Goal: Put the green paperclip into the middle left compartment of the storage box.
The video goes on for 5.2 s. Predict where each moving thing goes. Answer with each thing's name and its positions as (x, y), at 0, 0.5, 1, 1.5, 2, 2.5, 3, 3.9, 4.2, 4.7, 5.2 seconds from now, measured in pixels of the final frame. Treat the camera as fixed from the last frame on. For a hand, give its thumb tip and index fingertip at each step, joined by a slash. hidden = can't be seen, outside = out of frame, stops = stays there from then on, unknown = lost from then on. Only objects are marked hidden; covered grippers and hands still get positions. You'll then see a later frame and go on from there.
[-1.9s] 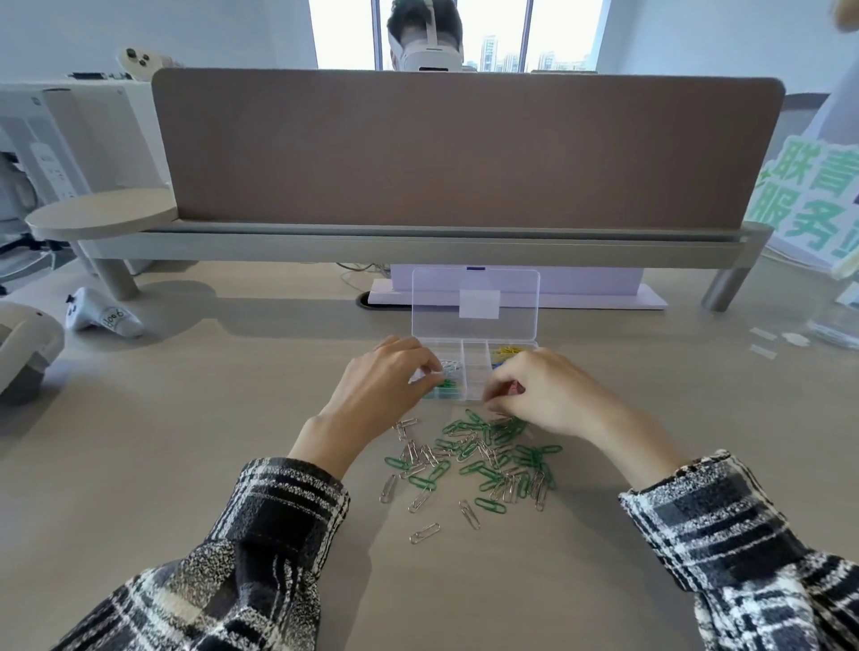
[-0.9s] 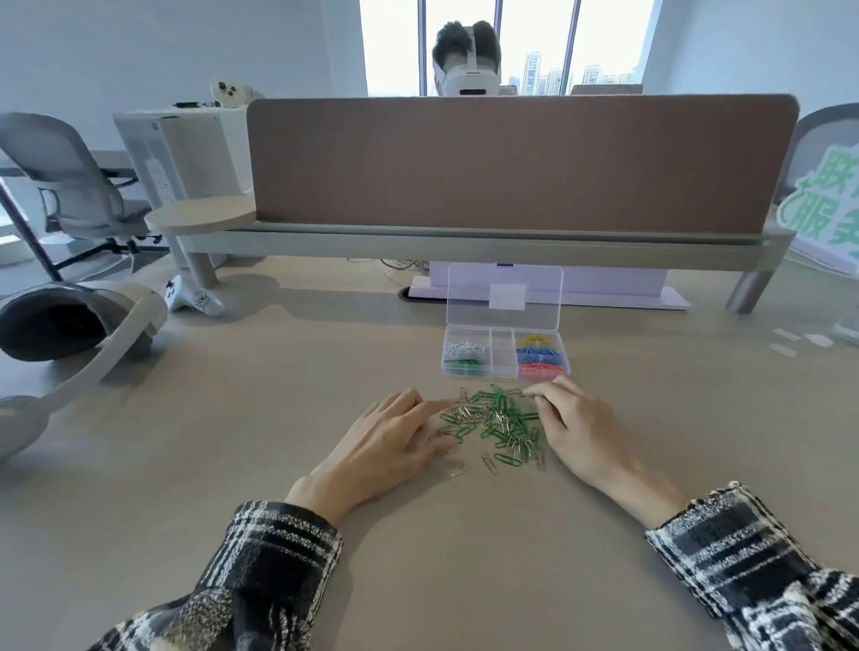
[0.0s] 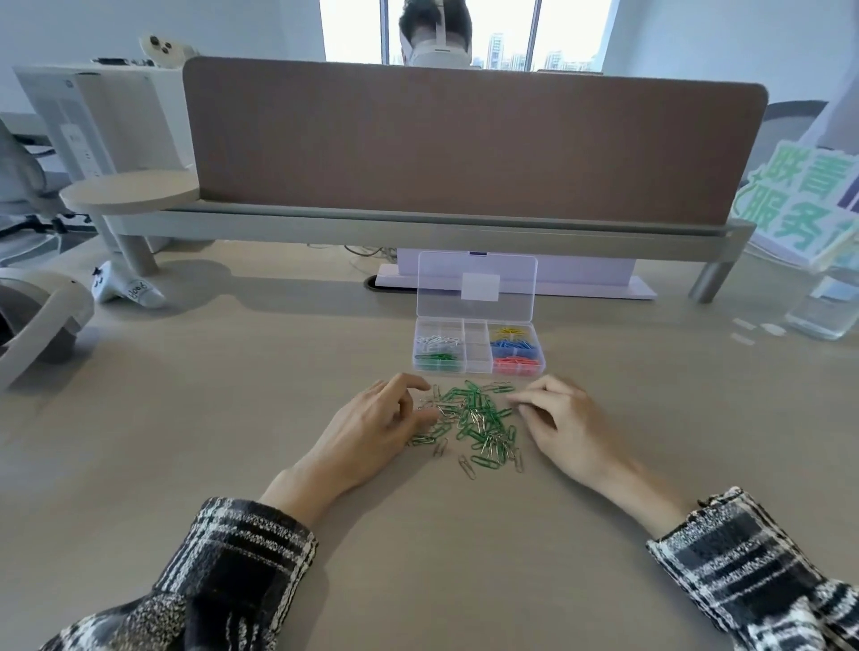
green paperclip: (421, 440) (421, 440) (421, 440) (421, 440) (421, 440) (421, 440) (414, 436) (402, 430) (404, 434) (410, 429) (411, 431)
left hand: (441, 415)/(428, 390) (424, 425)/(421, 425) (412, 401)/(415, 401) (417, 421)/(411, 422) (417, 416)/(413, 421) (400, 394)/(401, 404) (423, 421)/(422, 419) (405, 414)/(404, 419) (405, 421)/(406, 423) (409, 413)/(400, 426) (410, 429)/(407, 431)
right hand: (521, 411)/(505, 398) (495, 415)/(497, 411) (510, 399)/(510, 402) (508, 414)/(503, 414) (507, 416)/(505, 415) (510, 410)/(511, 413) (511, 414)/(509, 415) (520, 436)/(520, 433) (517, 412)/(511, 406) (510, 409)/(520, 406) (504, 428)/(503, 424)

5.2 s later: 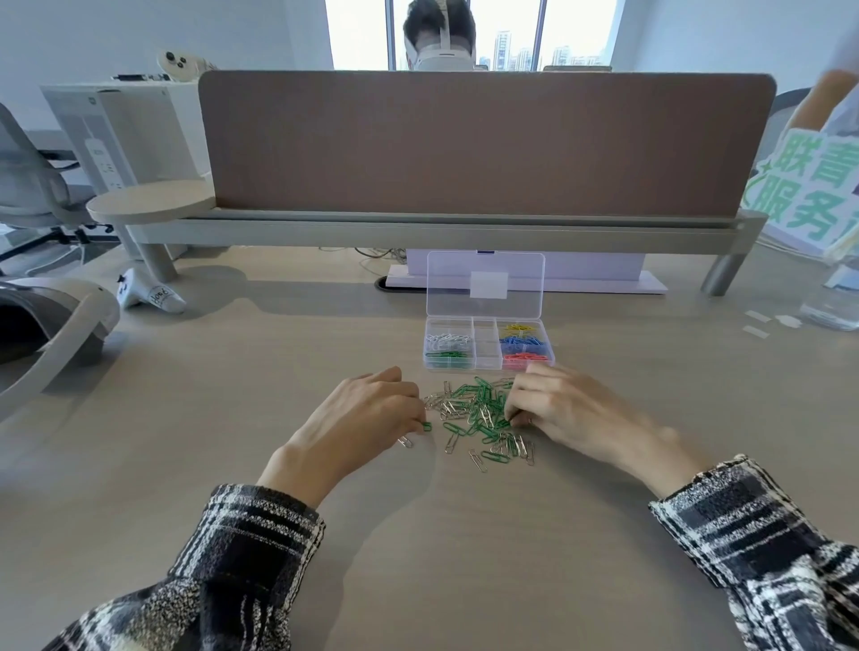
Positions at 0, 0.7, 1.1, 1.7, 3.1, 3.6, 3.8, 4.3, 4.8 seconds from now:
small bunch of green paperclips: (509, 415) (497, 413) (507, 397) (448, 352) (445, 354) hidden hidden hidden hidden
small bunch of green paperclips: hidden hidden hidden hidden (494, 400) (504, 382) (486, 388) (476, 379) (456, 353)
left hand: (422, 425)/(419, 427) (414, 427)/(409, 430) (424, 389)/(427, 388) (432, 352)/(434, 348) (452, 413)/(455, 415) (454, 409)/(456, 404) (468, 394)/(467, 394) (470, 378)/(474, 376) (445, 345)/(447, 348)
right hand: (514, 423)/(514, 419) (504, 413)/(517, 413) (505, 395)/(510, 398) (456, 343)/(455, 341) (495, 397)/(498, 397) (509, 387)/(508, 388) (501, 388)/(493, 386) (481, 383)/(476, 378) (482, 361)/(479, 359)

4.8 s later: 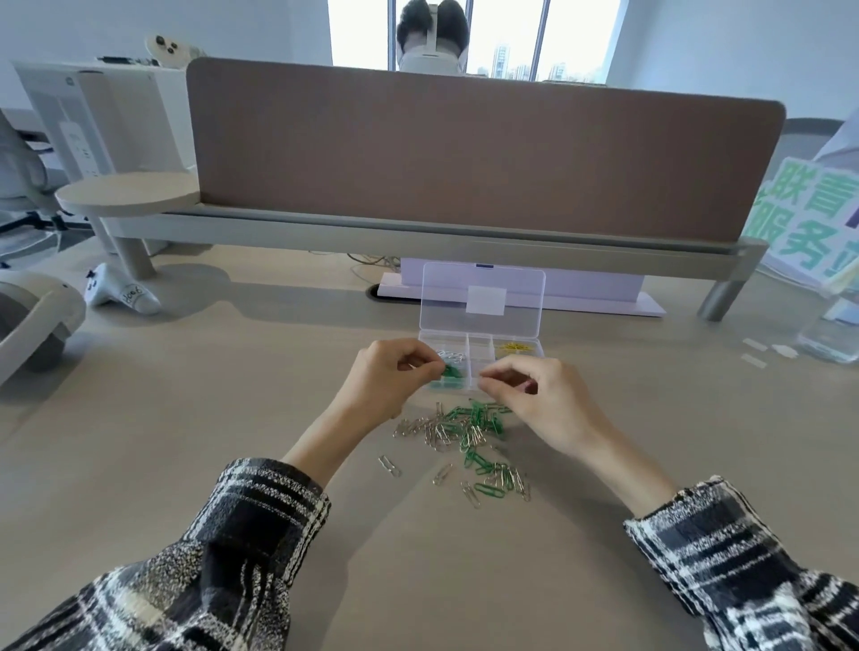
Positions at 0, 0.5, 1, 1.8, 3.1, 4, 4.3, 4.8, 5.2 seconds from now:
left hand: (439, 363)/(442, 367) (447, 371)/(451, 367) (462, 404)/(458, 404) (473, 401)/(475, 400) (457, 361)/(452, 359) (460, 409)/(463, 407) (454, 414)/(458, 416) (471, 401)/(475, 400) (471, 398)/(469, 399)
right hand: (480, 384)/(476, 381) (488, 422)/(500, 424) (500, 417)/(507, 413) (496, 387)/(491, 386) (501, 372)/(496, 371) (481, 421)/(479, 411) (482, 421)/(483, 416) (516, 409)/(510, 410) (496, 428)/(500, 424)

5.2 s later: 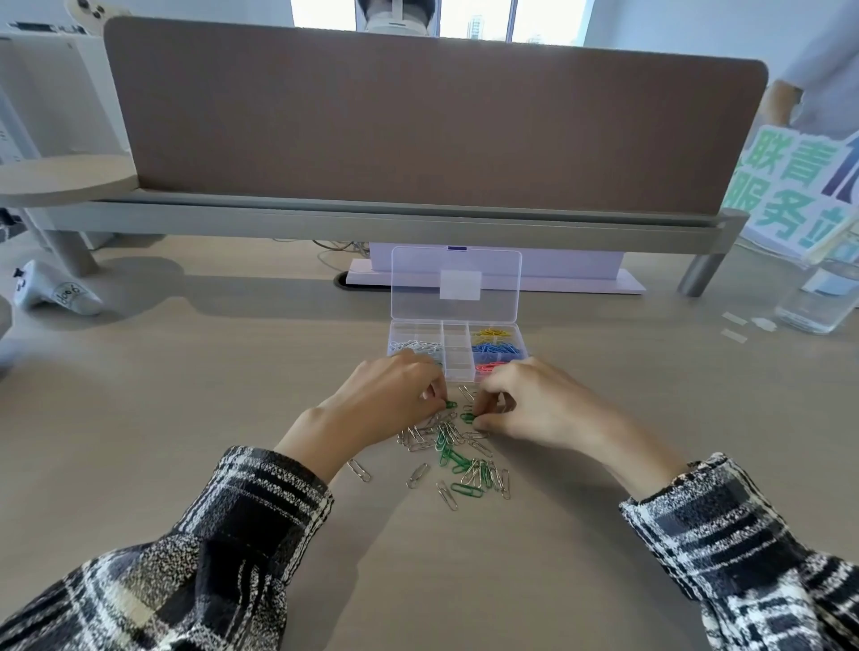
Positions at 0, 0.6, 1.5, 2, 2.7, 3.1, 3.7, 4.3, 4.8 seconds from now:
small bunch of green paperclips: hidden hidden (446, 442) (451, 411) (455, 376) (421, 357) (416, 364) hidden hidden
left hand: (446, 393)/(444, 394) (445, 395)/(442, 392) (419, 375)/(424, 377) (431, 392)/(436, 393) (441, 378)/(435, 384) (383, 340)/(382, 347) (405, 332)/(409, 334) (430, 402)/(431, 397) (430, 397)/(423, 386)
right hand: (473, 423)/(477, 419) (475, 426)/(475, 415) (446, 434)/(437, 432) (454, 418)/(453, 413) (464, 379)/(459, 381) (430, 349)/(421, 342) (447, 380)/(436, 373) (453, 392)/(446, 396) (480, 398)/(468, 395)

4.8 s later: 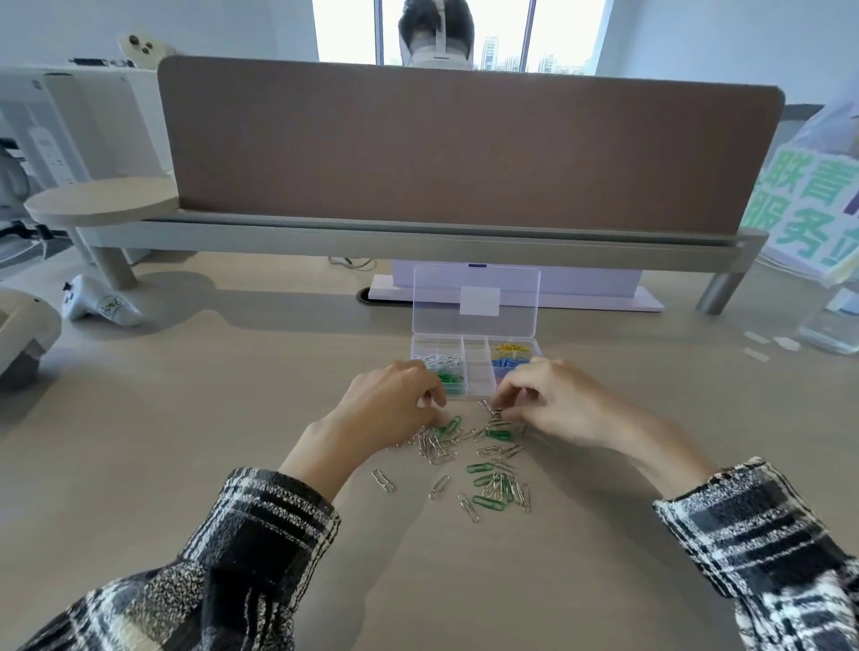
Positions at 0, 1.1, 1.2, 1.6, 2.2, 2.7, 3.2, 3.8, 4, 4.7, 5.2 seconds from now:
small bunch of green paperclips: (498, 434) (501, 434) (502, 436) (500, 434) (498, 440) (498, 442) (457, 361) (446, 376) hidden hidden hidden
left hand: (452, 410)/(444, 399) (451, 410)/(447, 414) (459, 410)/(450, 414) (462, 416)/(456, 412) (461, 425)/(455, 424) (458, 424)/(462, 419) (430, 356)/(439, 357) (479, 428)/(488, 427) (482, 450)/(488, 449) (484, 478)/(483, 464) (455, 449)/(455, 445)
right hand: (501, 412)/(489, 409) (518, 432)/(506, 433) (518, 435)/(507, 433) (512, 432)/(498, 431) (504, 454)/(511, 441) (513, 450)/(512, 442) (465, 368)/(462, 366) (515, 415)/(507, 410) (511, 417)/(512, 420) (501, 488)/(495, 479) (501, 435)/(502, 437)

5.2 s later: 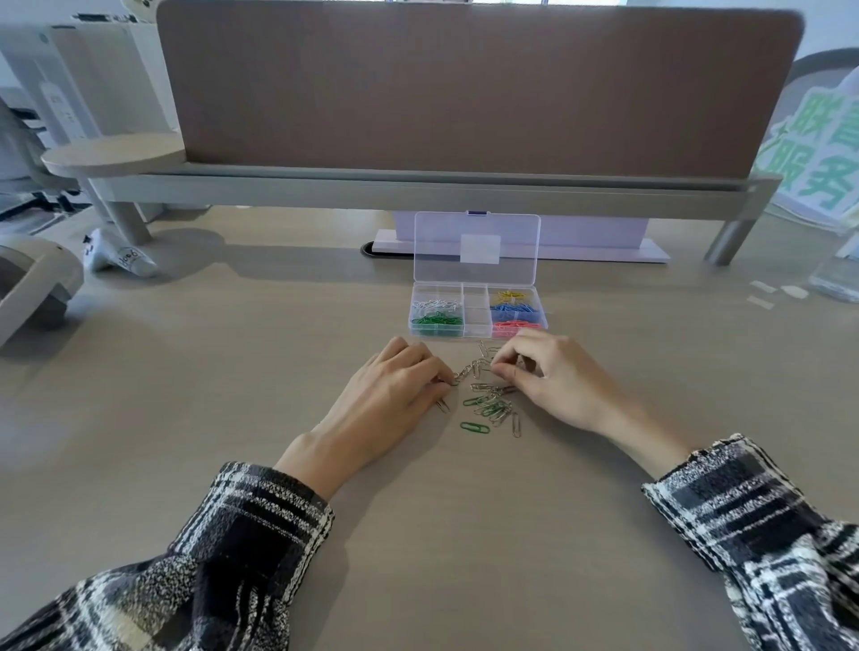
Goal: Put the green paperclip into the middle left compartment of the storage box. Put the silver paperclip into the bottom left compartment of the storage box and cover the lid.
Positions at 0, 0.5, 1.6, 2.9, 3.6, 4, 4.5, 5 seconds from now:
small bunch of green paperclips: hidden hidden (474, 397) (483, 405) (463, 378) (431, 327) (433, 297) (435, 316)
left hand: (449, 381)/(450, 379) (453, 376)/(449, 373) (475, 379)/(472, 377) (478, 396)/(481, 397) (456, 382)/(459, 379) (425, 332)/(425, 331) (425, 301)/(428, 300) (403, 292)/(424, 298)
right hand: (494, 369)/(495, 372) (484, 401)/(483, 398) (507, 374)/(508, 378) (505, 367)/(496, 356) (512, 414)/(503, 396) (474, 431)/(461, 420) (482, 422)/(462, 427) (473, 320)/(469, 311)

